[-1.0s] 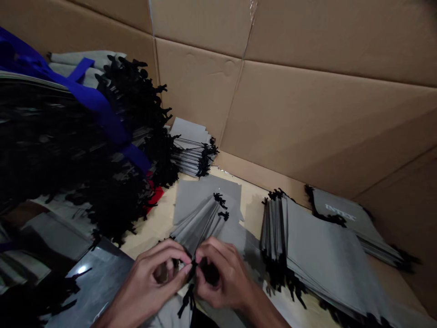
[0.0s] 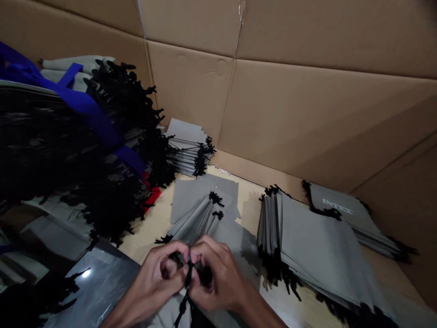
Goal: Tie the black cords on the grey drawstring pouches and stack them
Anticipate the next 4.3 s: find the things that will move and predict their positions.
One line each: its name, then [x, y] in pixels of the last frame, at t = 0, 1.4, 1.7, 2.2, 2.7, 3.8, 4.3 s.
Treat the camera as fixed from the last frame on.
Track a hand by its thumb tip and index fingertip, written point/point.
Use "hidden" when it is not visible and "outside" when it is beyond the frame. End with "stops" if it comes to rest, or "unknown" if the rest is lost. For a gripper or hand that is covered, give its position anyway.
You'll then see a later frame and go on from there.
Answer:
left hand: [193, 268]/[190, 266] [191, 269]/[190, 264] [197, 269]/[192, 268] [196, 251]/[197, 259] [189, 262]/[188, 266] [176, 269]/[179, 271] [180, 265]/[183, 261]

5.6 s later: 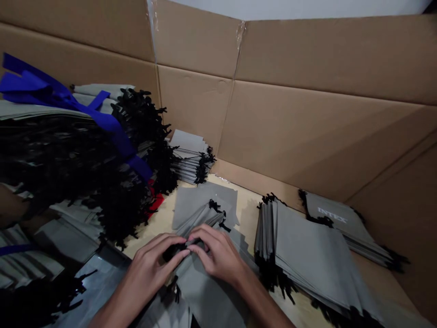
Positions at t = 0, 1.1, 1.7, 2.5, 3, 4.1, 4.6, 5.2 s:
bunch of grey drawstring pouches with black cords: [203, 239] [205, 242] [205, 238] [205, 236] [207, 236] [204, 248] stops
left hand: [186, 251]/[187, 242] [186, 247]/[184, 244] [183, 244]/[180, 247] [190, 246]/[188, 251] [192, 238]/[189, 243] [180, 249]/[179, 243] [183, 259]/[179, 242] [179, 255]/[176, 251]
right hand: [191, 246]/[188, 244] [198, 244]/[194, 250] [199, 243]/[194, 248] [195, 247]/[193, 254] [199, 243]/[196, 249] [201, 253]/[191, 246] [198, 248]/[188, 234] [198, 246]/[191, 238]

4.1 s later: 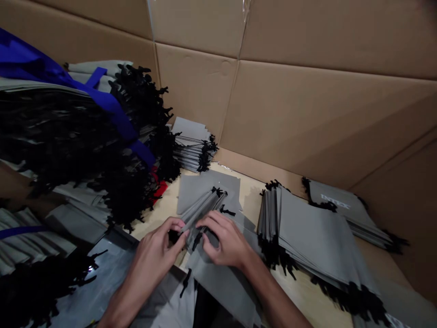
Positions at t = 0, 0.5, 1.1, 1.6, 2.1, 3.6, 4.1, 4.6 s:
left hand: [184, 232]/[183, 227] [187, 241]/[184, 226] [184, 237]/[181, 234] [180, 241]/[179, 237] [185, 241]/[182, 233] [170, 228]/[168, 224] [169, 229]/[174, 222] [177, 233]/[186, 224]
right hand: [205, 235]/[195, 229] [202, 231]/[192, 218] [202, 229]/[195, 221] [191, 245]/[192, 228] [191, 238]/[186, 236] [197, 237]/[190, 235] stops

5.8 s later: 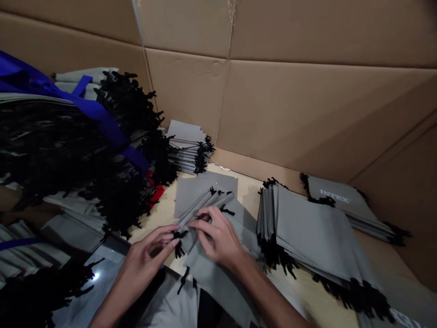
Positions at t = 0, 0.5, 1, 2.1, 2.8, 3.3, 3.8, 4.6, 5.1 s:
left hand: [178, 241]/[178, 229] [177, 240]/[181, 234] [178, 240]/[181, 238] [176, 247]/[179, 247] [175, 258]/[176, 256] [182, 249]/[182, 255] [176, 256]/[180, 253] [175, 264]/[177, 259] [182, 242]/[185, 247]
right hand: [199, 230]/[186, 226] [189, 237]/[186, 235] [186, 240]/[184, 239] [190, 247]/[184, 244] [189, 256]/[181, 253] [189, 255]/[180, 250] [192, 254]/[185, 250] [191, 261]/[186, 256] [189, 254]/[186, 248]

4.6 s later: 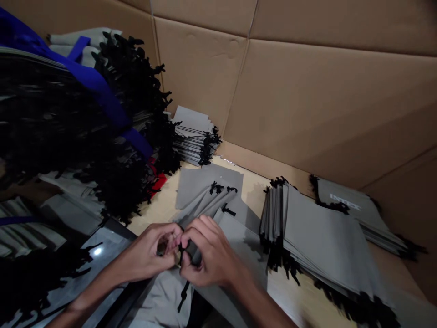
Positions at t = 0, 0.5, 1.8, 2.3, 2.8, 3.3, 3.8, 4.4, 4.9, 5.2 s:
left hand: [172, 256]/[174, 251] [180, 235]/[183, 239] [168, 239]/[174, 240] [171, 234]/[172, 229] [170, 232]/[162, 237] [168, 231]/[160, 238] [173, 236]/[174, 232] [172, 234]/[173, 231] [173, 230]/[172, 231] [168, 227]/[171, 226]
right hand: [188, 254]/[184, 250] [187, 248]/[184, 242] [176, 238]/[175, 242] [179, 236]/[177, 239] [179, 236]/[177, 237] [177, 236]/[178, 237] [179, 234]/[179, 237] [177, 235]/[177, 233] [180, 231]/[180, 235] [185, 231]/[181, 233]

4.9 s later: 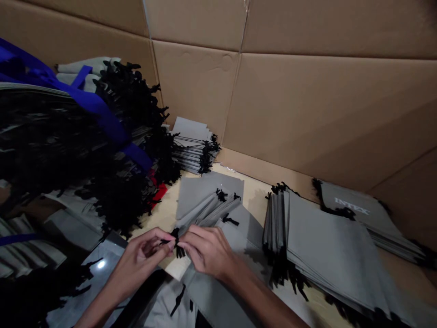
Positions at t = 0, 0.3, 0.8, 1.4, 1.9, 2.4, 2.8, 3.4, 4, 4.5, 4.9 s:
left hand: [175, 242]/[175, 243] [170, 239]/[174, 238] [178, 246]/[177, 251] [183, 249]/[180, 244] [186, 244]/[180, 240] [185, 240]/[184, 239] [184, 240]/[184, 242] [185, 239]/[184, 243] [178, 247]/[180, 245] [180, 246]/[186, 247] [179, 251]/[185, 252]
right hand: [182, 243]/[182, 247] [187, 243]/[184, 245] [190, 236]/[185, 237] [185, 228]/[184, 229] [190, 243]/[184, 242] [187, 247]/[183, 246] [189, 248]/[183, 246] [189, 248]/[186, 248] [192, 252]/[187, 250] [194, 253]/[187, 248] [194, 256]/[186, 252]

